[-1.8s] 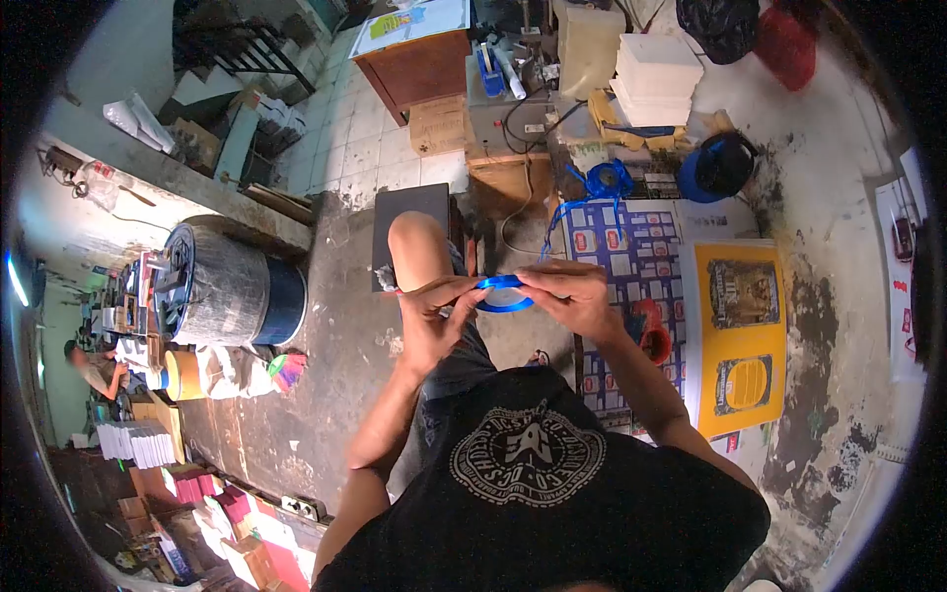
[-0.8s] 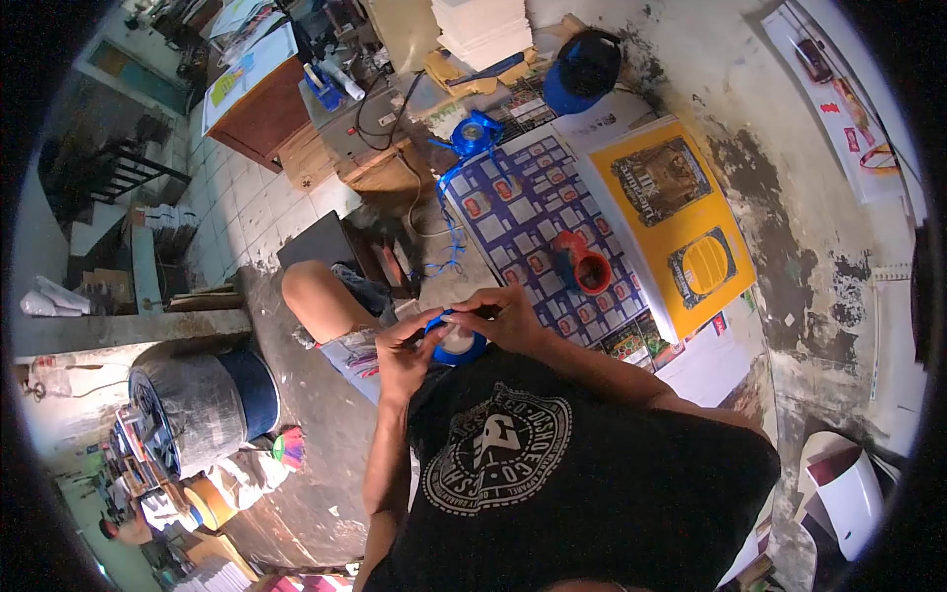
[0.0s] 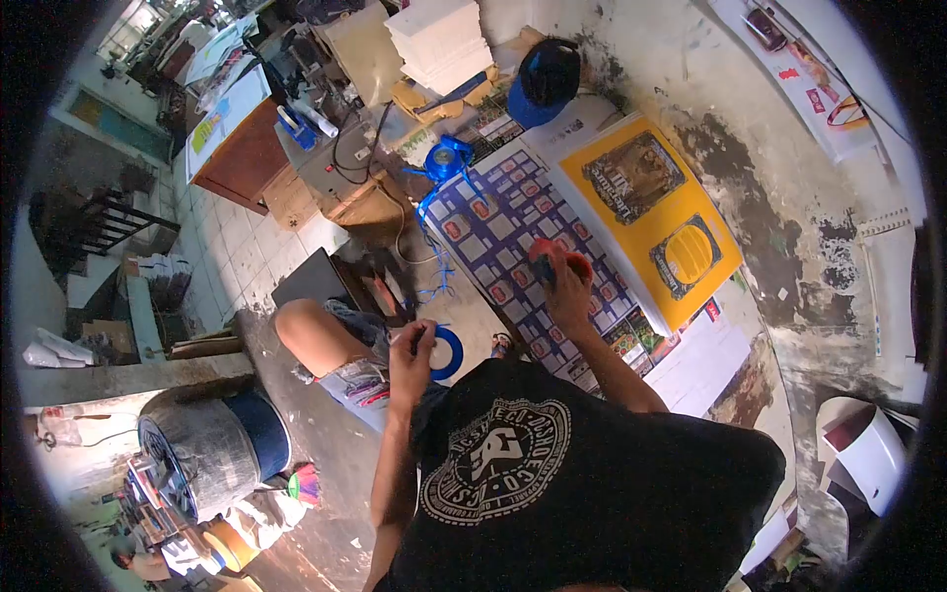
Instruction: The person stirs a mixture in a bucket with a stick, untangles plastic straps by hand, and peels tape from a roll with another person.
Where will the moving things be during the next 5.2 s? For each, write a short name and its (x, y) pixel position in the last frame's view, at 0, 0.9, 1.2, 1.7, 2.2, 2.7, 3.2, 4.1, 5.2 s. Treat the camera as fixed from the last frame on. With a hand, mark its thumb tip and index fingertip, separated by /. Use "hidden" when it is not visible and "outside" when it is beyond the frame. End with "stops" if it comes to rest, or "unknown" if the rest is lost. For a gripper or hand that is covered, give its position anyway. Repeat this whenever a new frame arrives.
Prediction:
blue ribbon roll: (440, 352) (417, 382) (409, 384) (429, 382) (403, 362) (377, 439) (390, 483) (320, 421) (235, 434)
left hand: (431, 333)/(433, 328) (404, 358)/(410, 355) (395, 362)/(397, 359) (414, 367)/(410, 357) (384, 369)/(381, 361) (357, 453)/(362, 449) (376, 502)/(376, 495) (311, 419)/(310, 411) (227, 432)/(230, 430)
right hand: (546, 280)/(558, 247) (530, 264)/(530, 233) (514, 280)/(509, 250) (443, 367)/(428, 351) (430, 365)/(414, 341) (393, 434)/(373, 427) (399, 480)/(378, 478) (324, 409)/(316, 402) (286, 128)/(299, 125)

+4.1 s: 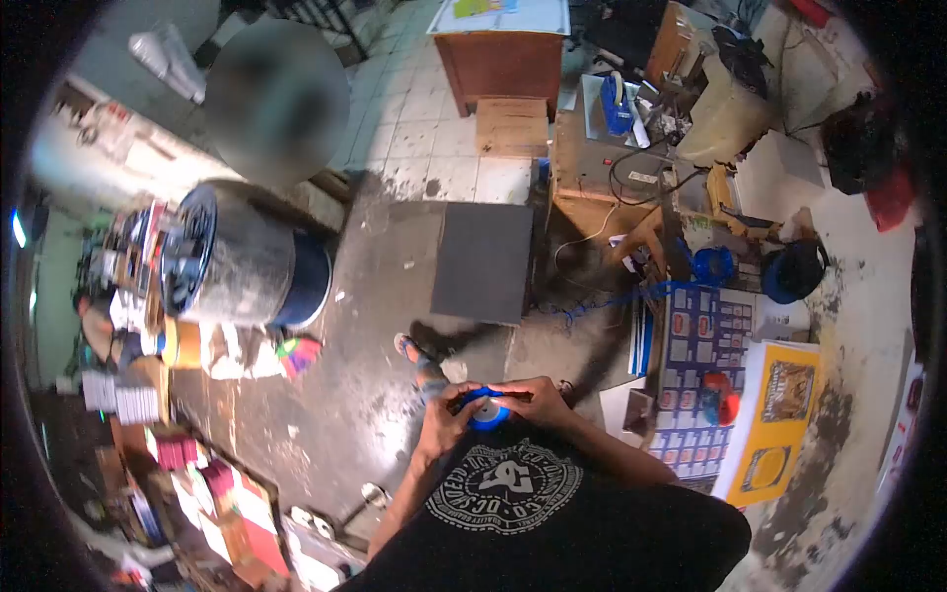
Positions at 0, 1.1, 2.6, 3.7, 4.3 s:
blue ribbon roll: (485, 408) (334, 319) (422, 259) (434, 246) (465, 181)
left hand: (481, 402)/(480, 390) (327, 311)/(327, 308) (409, 248)/(403, 238) (422, 234)/(415, 223) (452, 178)/(449, 161)
right hand: (501, 401)/(494, 386) (616, 99)/(624, 108) (623, 111)/(624, 119) (631, 126)/(627, 131) (621, 128)/(619, 120)

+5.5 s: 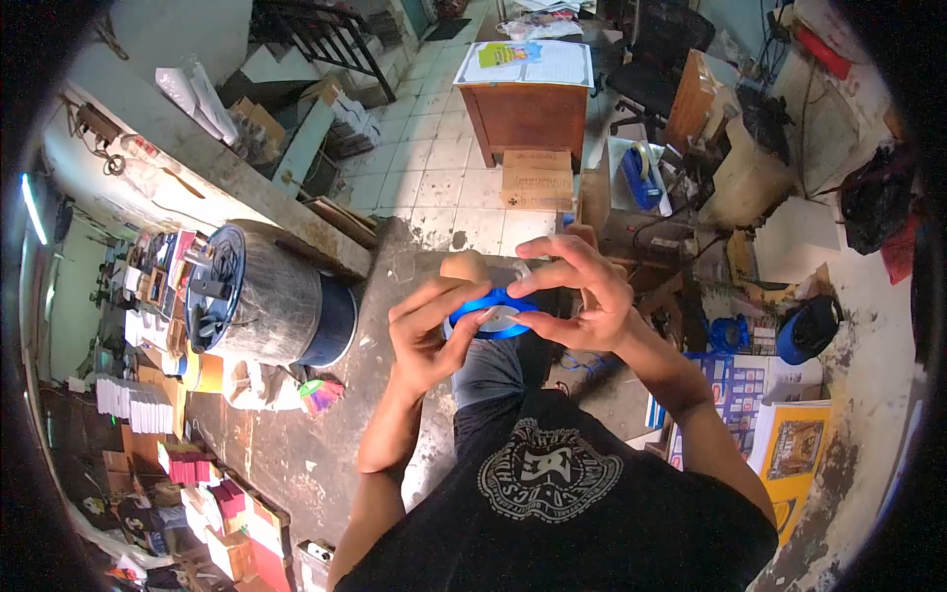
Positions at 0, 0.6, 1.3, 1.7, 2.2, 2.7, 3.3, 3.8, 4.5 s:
blue ribbon roll: (494, 315) (497, 341) (487, 354) (491, 351) (492, 337) (479, 343) (455, 359) (433, 368) (423, 380)
piece of clear tape: (521, 271) (515, 290) (492, 298) (496, 300) (485, 305) (475, 309) (458, 327) hidden hidden
left hand: (483, 310)/(484, 285) (485, 323)/(485, 307) (477, 345)/(478, 331) (473, 346)/(473, 338) (475, 344)/(477, 333) (465, 340)/(463, 330) (453, 347)/(449, 341) (420, 350)/(424, 342) (432, 348)/(428, 347)
right hand: (520, 317)/(556, 230) (520, 324)/(541, 245) (508, 347)/(522, 236) (515, 350)/(512, 245) (491, 325)/(490, 245) (483, 322)/(484, 259) (462, 335)/(467, 279) (463, 368)/(434, 249) (439, 377)/(377, 292)

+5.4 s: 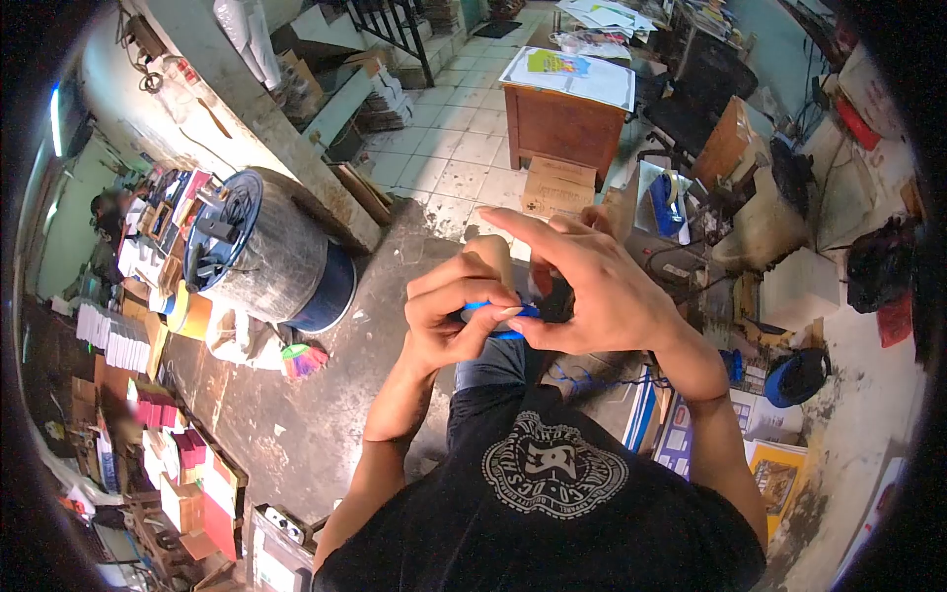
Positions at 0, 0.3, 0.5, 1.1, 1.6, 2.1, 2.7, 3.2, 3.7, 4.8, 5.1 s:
blue ribbon roll: (500, 318) (486, 311) (485, 303) (486, 296) (477, 299) (483, 298) (493, 293) (501, 291) (504, 309) (518, 336) (516, 327)
left hand: (506, 302)/(507, 298) (487, 286)/(485, 283) (481, 283)/(481, 281) (477, 275)/(476, 273) (478, 268)/(474, 263) (479, 257)/(486, 255) (487, 252)/(496, 252) (493, 256)/(499, 255) (497, 273)/(504, 274) (525, 310)/(528, 310) (519, 300)/(517, 301)
right hand: (529, 316)/(497, 205) (553, 334)/(536, 198) (573, 277)/(569, 204) (525, 276)/(516, 217) (524, 302)/(478, 208) (529, 291)/(456, 228) (529, 279)/(475, 209) (528, 283)/(527, 247) (543, 305)/(538, 283) (555, 331)/(534, 291) (562, 308)/(537, 229)

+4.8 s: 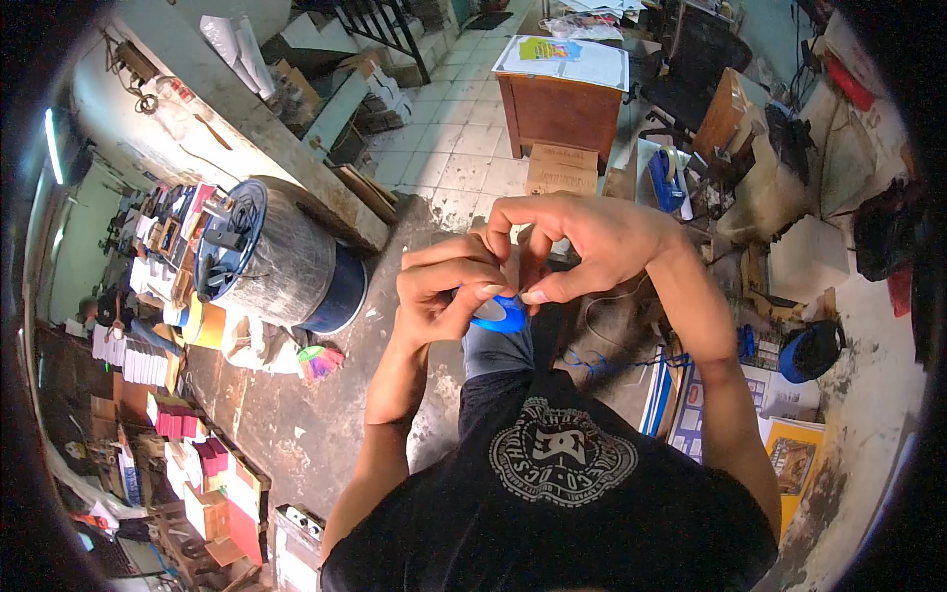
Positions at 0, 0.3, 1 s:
piece of clear tape: (512, 269) (521, 265) (544, 252)
left hand: (502, 284)/(506, 284) (497, 275)/(498, 277) (482, 269)/(489, 263)
right hand: (533, 302)/(509, 263) (540, 280)/(509, 203) (570, 264)/(553, 201)

